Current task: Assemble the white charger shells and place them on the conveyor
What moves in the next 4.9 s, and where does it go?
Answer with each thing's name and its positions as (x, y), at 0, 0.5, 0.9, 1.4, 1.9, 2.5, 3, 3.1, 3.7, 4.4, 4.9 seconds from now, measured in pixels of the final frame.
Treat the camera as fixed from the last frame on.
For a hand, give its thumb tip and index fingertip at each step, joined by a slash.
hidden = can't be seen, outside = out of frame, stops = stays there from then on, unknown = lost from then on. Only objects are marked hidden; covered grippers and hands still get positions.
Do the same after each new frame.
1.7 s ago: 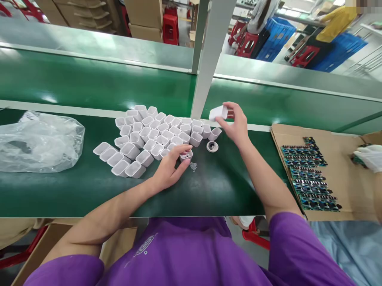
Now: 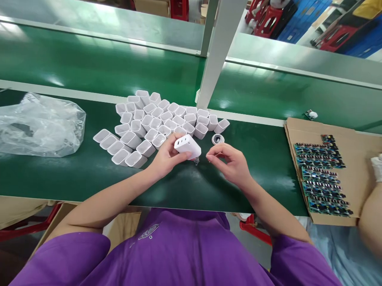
white charger shell: (187, 147) (195, 157) (194, 159) (194, 159) (194, 160) (194, 159) (193, 158) (194, 158) (192, 155) (190, 157) (190, 165)
left hand: (193, 152)/(187, 140) (202, 166)/(200, 149) (203, 169)/(198, 149) (203, 168)/(197, 148) (202, 168)/(197, 148) (202, 167)/(197, 147) (202, 168)/(196, 146) (202, 168)/(197, 145) (200, 162)/(193, 143) (192, 155)/(193, 149) (196, 162)/(193, 157)
right hand: (206, 156)/(207, 159) (208, 156)/(206, 157) (209, 157)/(203, 157) (208, 157)/(203, 157) (207, 157)/(204, 157) (206, 157)/(203, 156) (207, 156)/(204, 157) (207, 157)/(203, 157) (203, 161)/(198, 154) (201, 161)/(194, 154) (198, 165)/(194, 159)

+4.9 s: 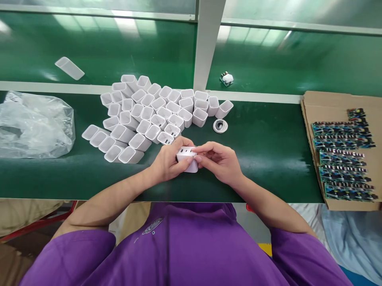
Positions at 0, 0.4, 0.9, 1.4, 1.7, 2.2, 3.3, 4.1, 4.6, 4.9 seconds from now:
white charger shell: (187, 159) (187, 158) (193, 150) (189, 152) (190, 154) (189, 156) (187, 160) (184, 150) (176, 150) (191, 148)
white ring-shaped tool: (220, 126) (220, 126) (218, 127) (215, 142) (212, 147) (208, 152) (207, 153) (218, 137) stops
left hand: (194, 155)/(191, 150) (195, 157)/(192, 151) (195, 149)/(191, 142) (193, 147)/(192, 142) (193, 151)/(195, 140) (197, 156)/(194, 144) (195, 157)/(194, 146) (192, 150)/(191, 136) (175, 130)/(184, 132) (185, 133)/(197, 139)
right hand: (195, 159)/(191, 152) (197, 159)/(192, 154) (215, 131)/(221, 125) (211, 139)/(209, 136) (208, 145)/(206, 134) (204, 150)/(203, 142) (203, 150)/(202, 143) (217, 131)/(214, 130) (178, 173)/(183, 147) (185, 159)/(193, 135)

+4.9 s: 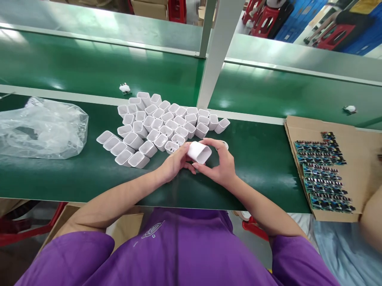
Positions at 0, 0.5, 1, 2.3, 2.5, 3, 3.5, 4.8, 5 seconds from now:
white charger shell: (199, 153) (222, 111) (221, 98) (194, 96) stops
white charger shell: (222, 126) (222, 126) (222, 126) (190, 141) (189, 140) (198, 158) (199, 161) stops
left hand: (192, 142)/(201, 148) (196, 142)/(205, 149) (193, 143)/(201, 154) (192, 146)/(188, 136) (192, 146)/(189, 136) (203, 164)/(200, 151) (207, 170)/(200, 156) (206, 172)/(197, 158) (205, 170)/(197, 158)
right hand: (191, 163)/(200, 143) (216, 114)/(222, 103) (222, 97)/(226, 87) (200, 156)/(199, 157) (201, 156)/(201, 158) (214, 151)/(213, 155) (211, 155)/(207, 157) stops

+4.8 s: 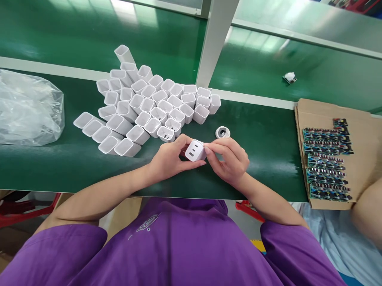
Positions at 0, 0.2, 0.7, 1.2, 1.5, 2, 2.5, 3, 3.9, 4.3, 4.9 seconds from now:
white charger shell: (195, 151) (195, 150) (195, 151) (189, 140) (187, 142) (189, 147) (192, 149) (191, 154) stops
white ring-shaped tool: (223, 133) (223, 133) (223, 133) (223, 133) (223, 133) (223, 133) (223, 134) (211, 152) (208, 153) (209, 146) (210, 155)
left hand: (203, 162)/(194, 147) (203, 161)/(193, 147) (201, 160)/(192, 147) (190, 145)/(191, 130) (188, 144)/(190, 133) (192, 143)/(195, 140) (193, 139)/(196, 141) (197, 147)/(196, 147) (192, 151)/(197, 146) (195, 147)/(198, 149) (195, 145)/(196, 145)
right hand: (208, 147)/(204, 149) (207, 147)/(205, 148) (206, 149)/(204, 149) (199, 154)/(192, 139) (198, 157)/(189, 143) (203, 158)/(192, 145) (217, 138)/(224, 130) (206, 149)/(201, 141) (202, 150)/(199, 145) (204, 140)/(203, 141) (200, 147)/(196, 147)

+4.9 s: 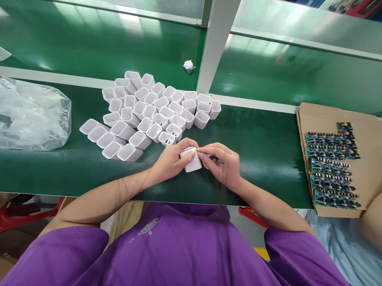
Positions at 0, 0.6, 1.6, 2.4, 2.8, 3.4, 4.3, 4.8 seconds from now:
white charger shell: (191, 159) (194, 154) (197, 151) (194, 149) (196, 152) (194, 158) (193, 162) (194, 163)
white ring-shaped tool: (210, 160) (215, 157) hidden hidden (221, 145) (215, 149) (206, 155) (208, 152)
left hand: (195, 150)/(197, 150) (193, 155)/(199, 140) (198, 157)/(201, 140) (189, 146)/(196, 143) (191, 147)/(197, 146) (197, 156)/(202, 154) (196, 161)/(198, 154) (195, 159)/(201, 150)
right hand: (200, 152)/(196, 153) (204, 148)/(201, 150) (207, 152)/(201, 150) (199, 158)/(192, 151) (216, 140)/(214, 127) (204, 156)/(193, 145) (203, 158)/(191, 154) (207, 150)/(204, 142)

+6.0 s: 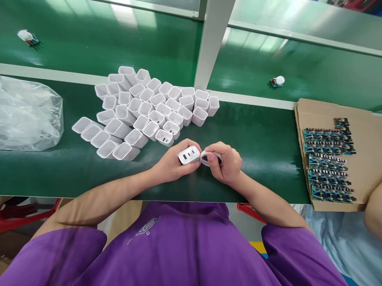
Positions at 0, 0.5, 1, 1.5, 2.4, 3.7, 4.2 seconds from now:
white charger shell: (189, 156) (189, 160) (188, 161) (190, 162) (187, 164) (187, 158) (190, 153)
white ring-shaped tool: (211, 158) (208, 162) (208, 162) (212, 158) (207, 160) (219, 142) hidden
left hand: (199, 162)/(199, 154) (194, 162)/(196, 158) (195, 163)/(195, 159) (200, 161)/(199, 157) (198, 162)/(195, 162) (197, 151)/(197, 149) (189, 140)/(191, 141)
right hand: (209, 153)/(205, 151) (205, 158)/(202, 158) (205, 156)/(202, 157) (210, 149)/(206, 151) (204, 154)/(201, 155) (214, 135)/(212, 134) (207, 145)/(207, 132)

